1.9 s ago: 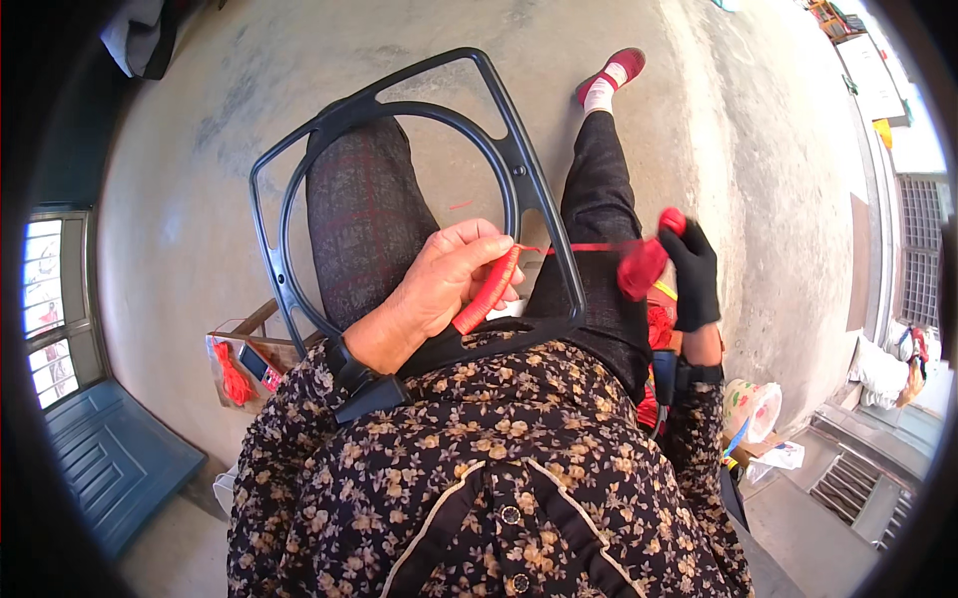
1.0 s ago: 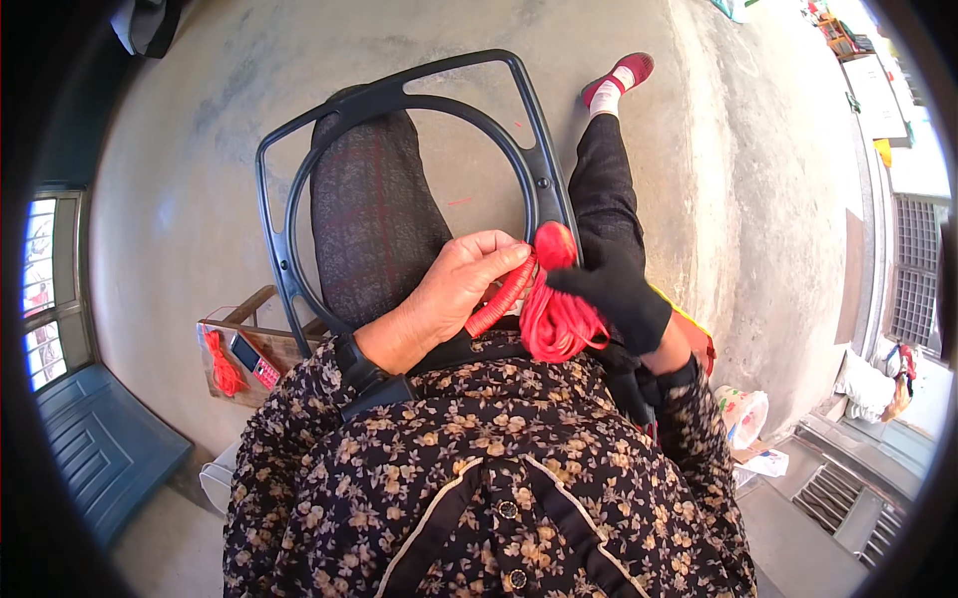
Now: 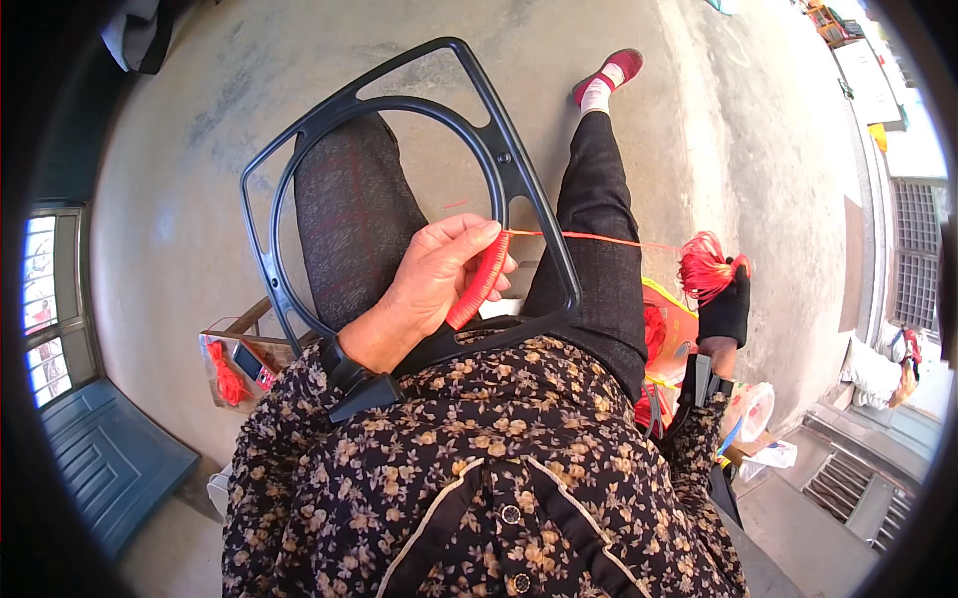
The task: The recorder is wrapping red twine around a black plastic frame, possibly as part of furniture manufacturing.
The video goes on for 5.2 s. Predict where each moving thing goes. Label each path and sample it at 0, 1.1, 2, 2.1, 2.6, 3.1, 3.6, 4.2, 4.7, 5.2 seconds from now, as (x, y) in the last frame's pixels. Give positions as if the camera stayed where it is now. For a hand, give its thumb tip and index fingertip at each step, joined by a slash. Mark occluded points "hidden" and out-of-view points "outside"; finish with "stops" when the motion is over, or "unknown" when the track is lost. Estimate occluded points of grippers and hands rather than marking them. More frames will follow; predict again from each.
black plastic frame: (395, 212) (409, 214) (393, 210) (392, 211) (421, 213) (407, 212) (393, 215) (393, 215) (387, 211) (409, 216)
red twine bundle: (707, 268) (556, 262) (707, 313) (709, 313) (574, 175) (549, 273) (534, 287) (643, 271) (700, 309) (589, 175)
left hand: (490, 225)/(500, 237) (519, 250)/(526, 256) (493, 229)/(507, 244) (488, 225)/(501, 240) (520, 251)/(522, 266) (513, 245)/(523, 248) (488, 223)/(497, 240) (489, 230)/(498, 244) (482, 227)/(494, 242) (511, 248)/(514, 264)
right hand: (741, 265)/(728, 251) (533, 224)/(519, 201) (721, 274)/(707, 269) (726, 288)/(713, 280) (586, 178)/(587, 162) (532, 227)/(521, 214) (551, 292)/(530, 273) (654, 261)/(629, 250) (725, 284)/(706, 276) (593, 181)/(599, 161)

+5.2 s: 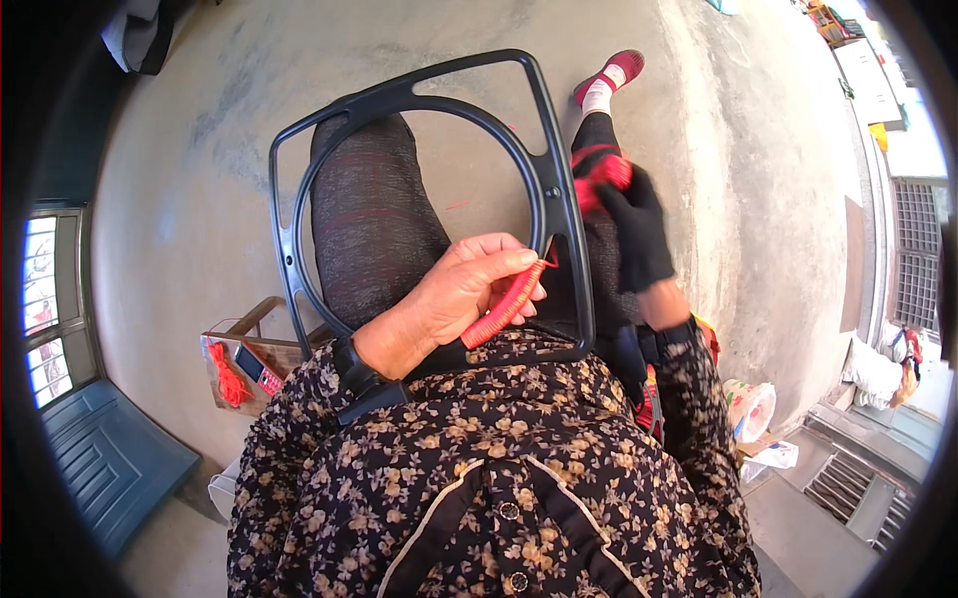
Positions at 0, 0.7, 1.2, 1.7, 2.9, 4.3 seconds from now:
red twine bundle: (599, 178) (560, 266) (570, 279) (725, 307) (561, 314) (688, 287)
left hand: (525, 249)/(527, 265) (516, 247)/(524, 249) (513, 235)/(523, 250) (514, 226)/(525, 244) (521, 243)/(528, 254) (524, 231)/(543, 252)
right hand: (603, 184)/(609, 165) (546, 238)/(539, 220) (606, 238)/(579, 242) (748, 281)/(729, 273) (548, 278)/(541, 262) (712, 256)/(703, 252)

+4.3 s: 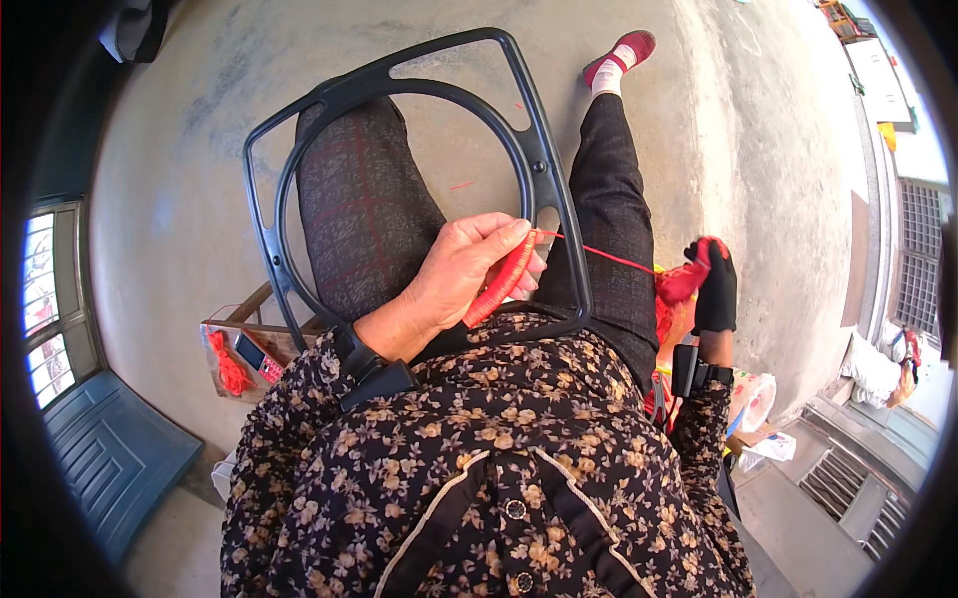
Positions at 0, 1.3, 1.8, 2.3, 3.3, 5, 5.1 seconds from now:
red twine bundle: (687, 274) (548, 288) (698, 285) (530, 169) (546, 295) (549, 282) (541, 296)
left hand: (517, 221)/(537, 241) (511, 225)/(519, 243) (504, 218)/(517, 236) (530, 238)/(534, 251) (516, 220)/(524, 232) (516, 224)/(526, 235) (515, 228)/(526, 240)
right hand: (712, 243)/(702, 239) (538, 283)/(526, 262) (711, 246)/(695, 245) (583, 160)/(577, 149) (577, 234)/(547, 236) (549, 278)/(533, 255) (536, 297)/(531, 271)

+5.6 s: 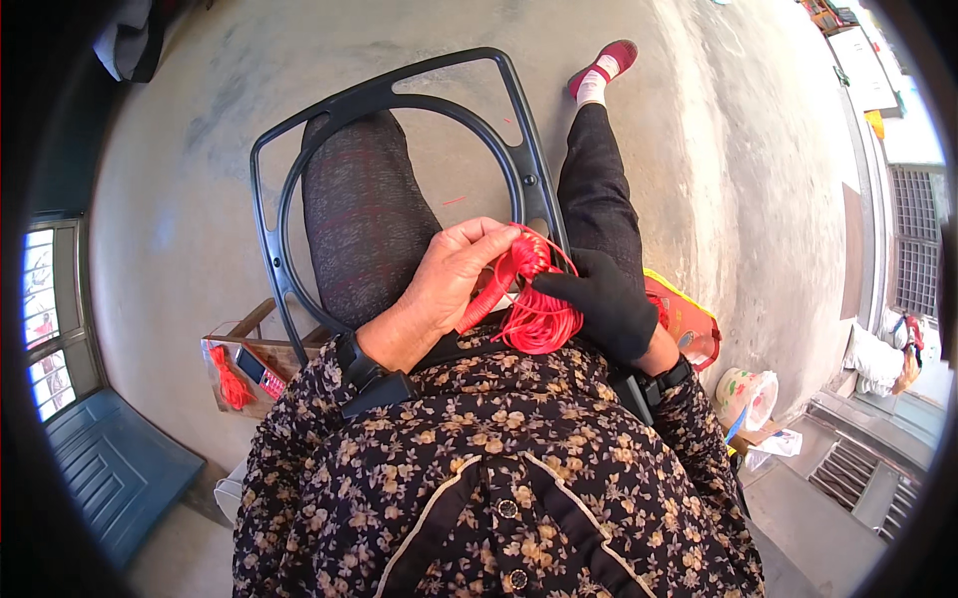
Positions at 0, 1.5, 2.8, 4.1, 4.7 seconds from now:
black plastic frame: (403, 211) (404, 205) (409, 207) (424, 214) (407, 208)
red twine bundle: (537, 298) (703, 293) (537, 304) (476, 226) (532, 300)
left hand: (507, 229)/(516, 239) (511, 217)/(531, 232) (515, 229)/(521, 244) (528, 255)/(539, 265) (511, 230)/(519, 237)
right hand: (540, 285)/(544, 285) (733, 257)/(713, 255) (532, 275)/(530, 254) (558, 167)/(525, 169) (533, 287)/(533, 257)

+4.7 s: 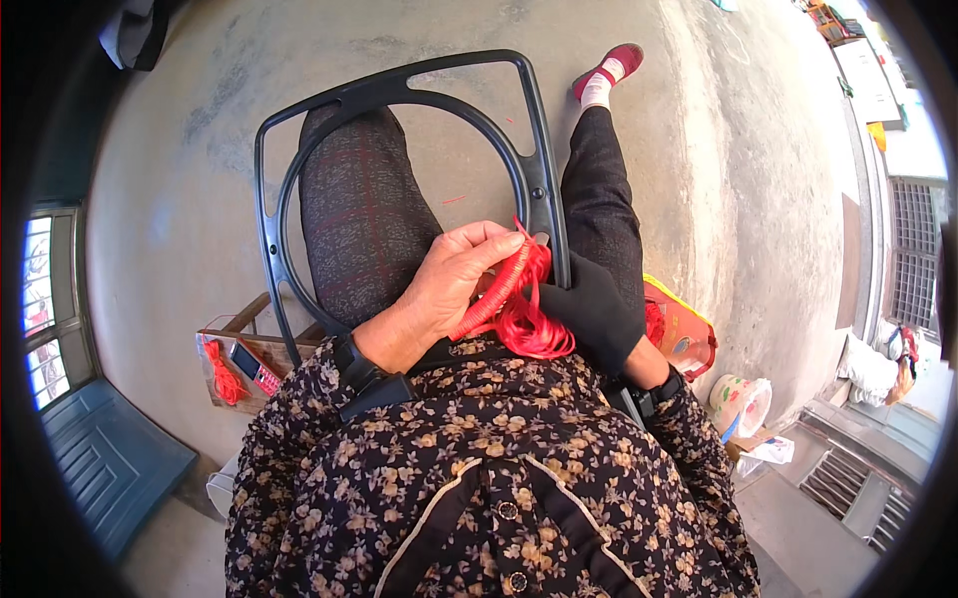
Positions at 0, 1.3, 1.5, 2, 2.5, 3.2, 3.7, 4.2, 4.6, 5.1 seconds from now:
red twine bundle: (528, 305) (700, 305) (668, 294) (665, 291) (590, 176) (538, 267) (535, 292) (548, 286) (675, 286) (635, 260)
left hand: (510, 236)/(517, 242) (502, 226)/(520, 243) (508, 224)/(532, 241) (511, 247)/(528, 268) (522, 245)/(535, 266) (508, 237)/(522, 238) (510, 237)/(520, 242) (504, 231)/(513, 243) (501, 221)/(513, 238) (510, 232)/(516, 251)
right hand: (530, 293)/(530, 262) (710, 263)/(685, 255) (693, 261)/(668, 256) (683, 260)/(666, 256) (600, 174)/(598, 160) (563, 240)/(546, 212) (543, 274)/(536, 248) (586, 251)/(560, 239) (702, 249)/(677, 248) (634, 230)/(640, 218)

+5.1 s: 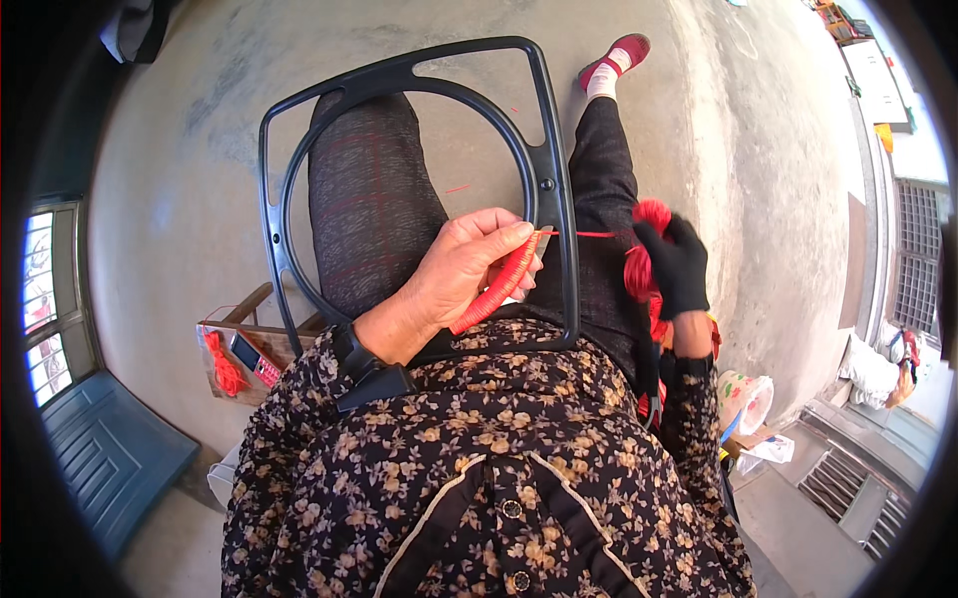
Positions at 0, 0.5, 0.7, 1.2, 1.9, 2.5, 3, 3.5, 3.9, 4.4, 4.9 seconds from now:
black plastic frame: (412, 199) (419, 196) (418, 195) (409, 202) (407, 193) (407, 188) (409, 190) (404, 189) (399, 196) (445, 166) (451, 168)
red twine bundle: (644, 253) (537, 259) (549, 242) (527, 296) (647, 251) (650, 259) (703, 265) (669, 281) (697, 276) (623, 208) (596, 131)
left hand: (519, 220)/(526, 239) (515, 234)/(544, 233) (517, 227)/(536, 219) (521, 227)/(529, 236) (517, 212)/(533, 230) (516, 202)/(537, 225) (519, 204)/(538, 222) (519, 202)/(537, 222) (518, 206)/(531, 226) (540, 221)/(536, 253) (538, 235)/(528, 263)
right hand: (643, 222)/(649, 211) (564, 178)/(531, 162) (565, 189)/(536, 170) (537, 288)/(541, 248) (654, 245)/(632, 221) (656, 252)/(642, 235) (736, 242)/(726, 255) (692, 257)/(672, 257) (725, 252)/(710, 257) (683, 178)/(627, 169) (619, 117)/(616, 94)

